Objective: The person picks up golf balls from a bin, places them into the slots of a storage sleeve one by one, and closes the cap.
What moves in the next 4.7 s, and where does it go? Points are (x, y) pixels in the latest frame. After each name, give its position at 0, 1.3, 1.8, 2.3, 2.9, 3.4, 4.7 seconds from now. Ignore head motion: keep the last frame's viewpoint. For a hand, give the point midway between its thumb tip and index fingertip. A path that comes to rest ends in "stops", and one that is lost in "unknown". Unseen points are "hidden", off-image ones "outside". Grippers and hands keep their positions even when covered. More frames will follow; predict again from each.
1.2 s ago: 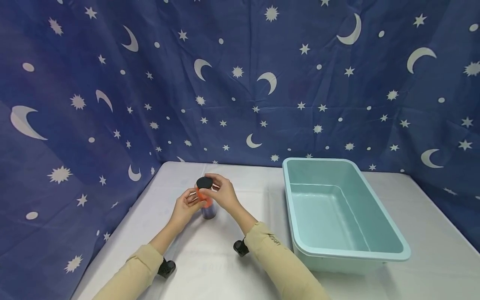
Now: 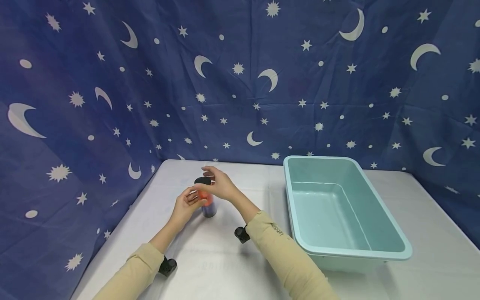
right hand: (198, 178) (198, 188) (199, 186) (210, 184) (216, 190) stops

